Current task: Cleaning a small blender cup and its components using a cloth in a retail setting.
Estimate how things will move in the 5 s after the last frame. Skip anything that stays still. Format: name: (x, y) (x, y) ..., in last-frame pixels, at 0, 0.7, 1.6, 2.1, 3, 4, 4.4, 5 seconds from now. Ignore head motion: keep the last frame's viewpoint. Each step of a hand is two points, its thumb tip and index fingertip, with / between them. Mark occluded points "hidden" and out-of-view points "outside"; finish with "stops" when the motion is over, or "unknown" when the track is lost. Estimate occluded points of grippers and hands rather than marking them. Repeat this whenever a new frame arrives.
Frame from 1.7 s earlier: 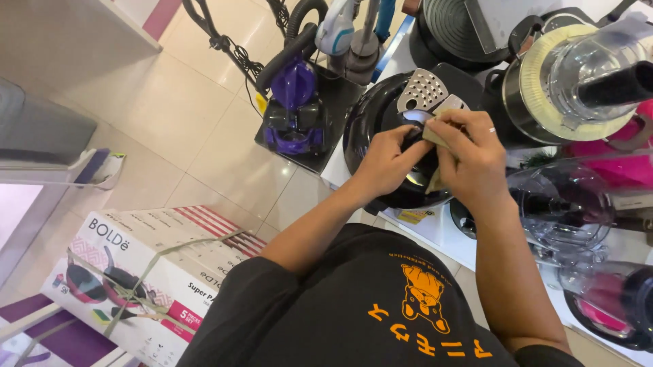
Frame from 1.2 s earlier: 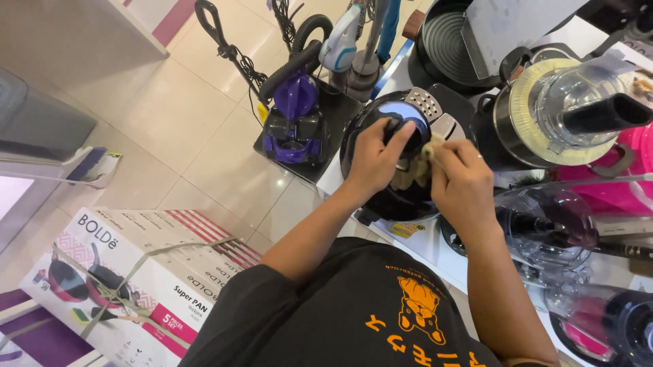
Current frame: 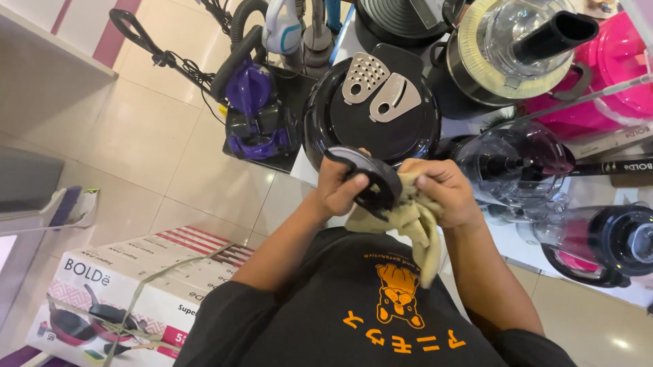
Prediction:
olive-beige cleaning cloth: (408, 216) (426, 134) (431, 196) (432, 210) (429, 209) (422, 206) stops
black disc with curved silver blades: (367, 179) (361, 138) (360, 134) (363, 144) stops
small clear blender cup: hidden (500, 214) (500, 214) (500, 214) (500, 214) (500, 214) (504, 214) (519, 246)
round black blade base: hidden hidden hidden hidden hidden hidden (522, 222) (541, 245)
left hand: (369, 175)/(368, 183) (366, 124)/(347, 138) (358, 130)/(340, 145) (421, 220)/(424, 194) (446, 215)/(417, 202) (467, 252)/(450, 233) (479, 254)/(471, 241) (514, 243)/(495, 237)
right hand: (414, 183)/(402, 189) (446, 105)/(450, 93) (438, 170)/(437, 165) (445, 193)/(438, 183) (522, 232)/(561, 223) (509, 219)/(551, 207) (510, 221)/(546, 209) (522, 264)/(566, 256)

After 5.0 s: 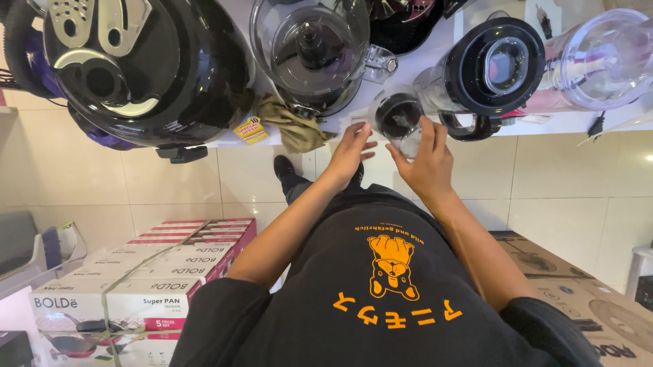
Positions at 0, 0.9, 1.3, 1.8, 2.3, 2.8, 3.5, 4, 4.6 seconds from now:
olive-beige cleaning cloth: (293, 126) (293, 126) (293, 126) (293, 126) (293, 126) (293, 126) (293, 126) (284, 121) (271, 223)
small clear blender cup: (400, 122) (308, 174) (246, 218) (227, 227) (235, 184) (278, 172) (281, 162) (271, 183) (274, 203)
round black blade base: (398, 115) (304, 186) (231, 234) (209, 248) (312, 177) (389, 132) (394, 118) (389, 127) (389, 127)
left hand: (366, 125)/(364, 124) (314, 217)/(274, 154) (247, 253)/(194, 216) (209, 257)/(163, 238) (236, 230)/(192, 188) (287, 213)/(250, 156) (304, 176)/(263, 133) (284, 204)/(231, 162) (280, 239)/(241, 189)
right hand: (388, 144)/(423, 117) (308, 211)/(294, 176) (233, 247)/(217, 228) (197, 252)/(216, 236) (307, 169)/(304, 176) (383, 135)/(399, 128) (387, 125)/(403, 113) (313, 141)/(319, 124) (292, 224)/(277, 226)

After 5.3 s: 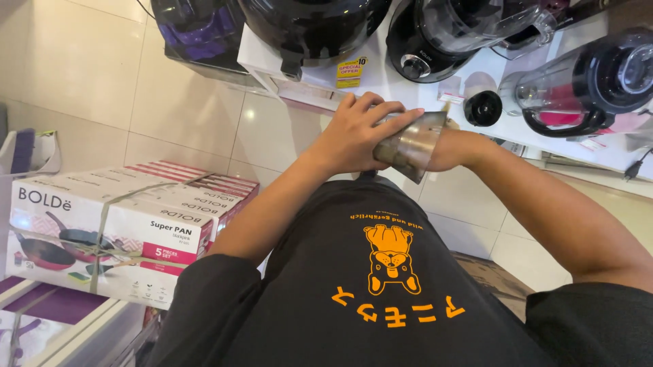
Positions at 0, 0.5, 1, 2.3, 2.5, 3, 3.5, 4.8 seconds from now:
olive-beige cleaning cloth: (406, 149) (388, 152) (430, 143) (440, 123) (450, 137) (432, 101) (452, 126) (451, 100)
small clear blender cup: (410, 145) (398, 150) (403, 127) (402, 100) (413, 119) (394, 121) (405, 122) (407, 122)
left hand: (389, 157)/(421, 112) (389, 175)/(413, 115) (392, 142)/(412, 93) (410, 147)/(399, 69) (418, 163)/(416, 102) (388, 163)/(403, 105) (393, 171)/(407, 88) (403, 161)/(410, 79)
right hand: (396, 161)/(380, 147) (404, 174)/(382, 171) (421, 140)/(417, 144) (433, 132)/(435, 118) (421, 139)/(440, 136) (430, 170)/(424, 116) (460, 144)/(444, 138) (470, 93)/(473, 97)

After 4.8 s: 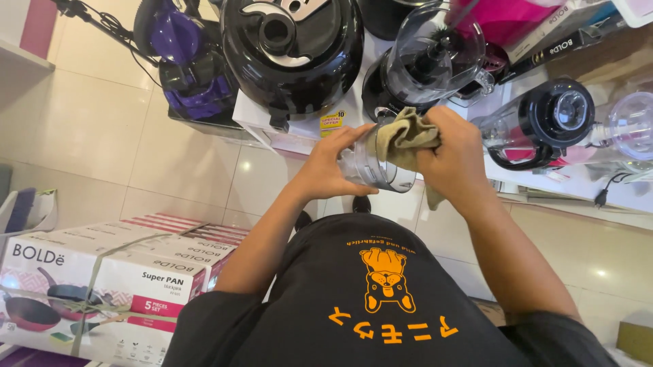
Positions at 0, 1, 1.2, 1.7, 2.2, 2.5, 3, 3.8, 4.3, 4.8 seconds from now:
olive-beige cleaning cloth: (406, 140) (440, 131) (371, 139) (413, 116) (351, 153) (368, 121) (318, 187) (386, 181) (400, 184) (429, 193)
small clear blender cup: (375, 160) (374, 142) (355, 142) (372, 143) (323, 145) (335, 169) (284, 196) (291, 206) (357, 184) (380, 154)
left hand: (376, 195)/(374, 125) (375, 175)/(363, 112) (375, 163)/(360, 125) (370, 169)/(360, 111) (323, 162)/(319, 111) (344, 204)/(323, 133) (300, 234)/(285, 160) (268, 233)/(284, 154) (373, 193)/(368, 184) (364, 172)/(419, 164)
right hand: (425, 134)/(428, 137) (453, 136)/(449, 113) (378, 165)/(366, 146) (432, 117)/(425, 111) (386, 180)/(368, 182) (400, 159)/(397, 143) (332, 230)/(319, 215) (455, 211)/(403, 155) (415, 225)/(405, 201) (427, 268)/(416, 206)

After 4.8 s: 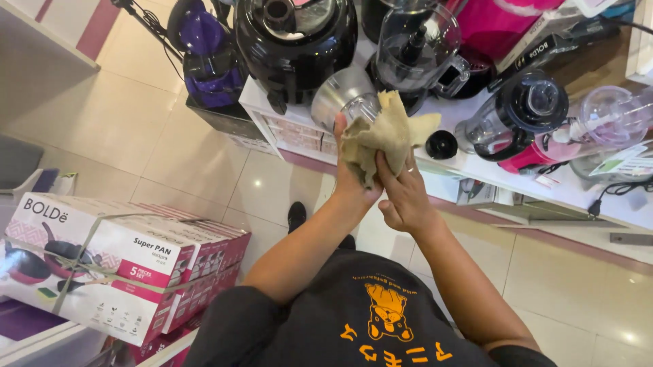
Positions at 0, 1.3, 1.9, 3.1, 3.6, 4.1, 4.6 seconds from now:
olive-beige cleaning cloth: (386, 138) (422, 151) (412, 159) (431, 167) (462, 125) (447, 127) (463, 119)
small clear blender cup: (347, 104) (399, 187) (381, 149) (398, 194) (398, 174) (410, 179) (403, 175)
left hand: (332, 119)/(382, 118) (407, 198)/(408, 167) (383, 162)/(390, 159) (397, 204)/(410, 183) (372, 170)/(416, 170) (397, 161)/(425, 171) (403, 170)/(415, 162)
right hand: (382, 209)/(376, 153) (432, 144)/(433, 137) (430, 229)/(397, 185) (449, 166)/(439, 153) (472, 164)/(444, 157) (474, 189)/(425, 144) (462, 185)/(442, 134)

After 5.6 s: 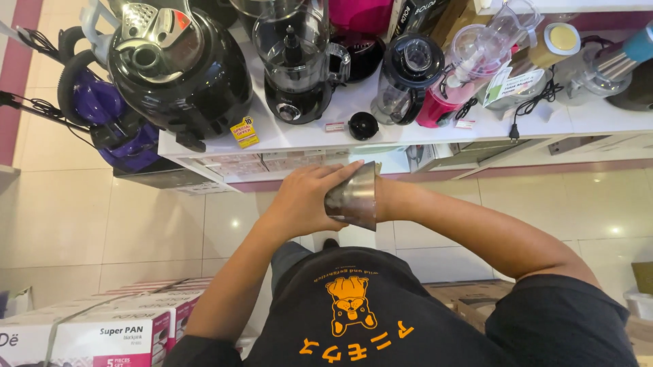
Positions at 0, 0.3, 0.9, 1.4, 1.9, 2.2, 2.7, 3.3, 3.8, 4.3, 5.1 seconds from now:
olive-beige cleaning cloth: (347, 198) (341, 187) (328, 166) (316, 160) (375, 153) (305, 147) (315, 178) (309, 158) (346, 142) (355, 120) (380, 117)
small clear blender cup: (351, 196) (356, 185) (342, 175) (327, 167) (284, 170) (315, 188) (278, 166) (281, 156) (283, 147) (321, 156) (322, 137)
left hand: (345, 223)/(363, 164) (351, 210)/(355, 164) (337, 150)/(327, 142) (301, 131)/(293, 127) (244, 151)/(252, 108) (291, 162)/(282, 110) (283, 164)/(257, 102) (320, 158)/(291, 114) (279, 134)/(228, 96) (326, 159)/(286, 118) (282, 137)/(306, 141)
right hand: (342, 214)/(326, 211) (348, 181)/(333, 179) (341, 174)/(330, 177) (313, 189)/(294, 160) (396, 166)/(364, 144) (333, 184)/(304, 136) (361, 210)/(325, 176) (332, 188)/(320, 170) (355, 143)/(341, 132) (365, 130)/(355, 132) (374, 144)/(358, 148)

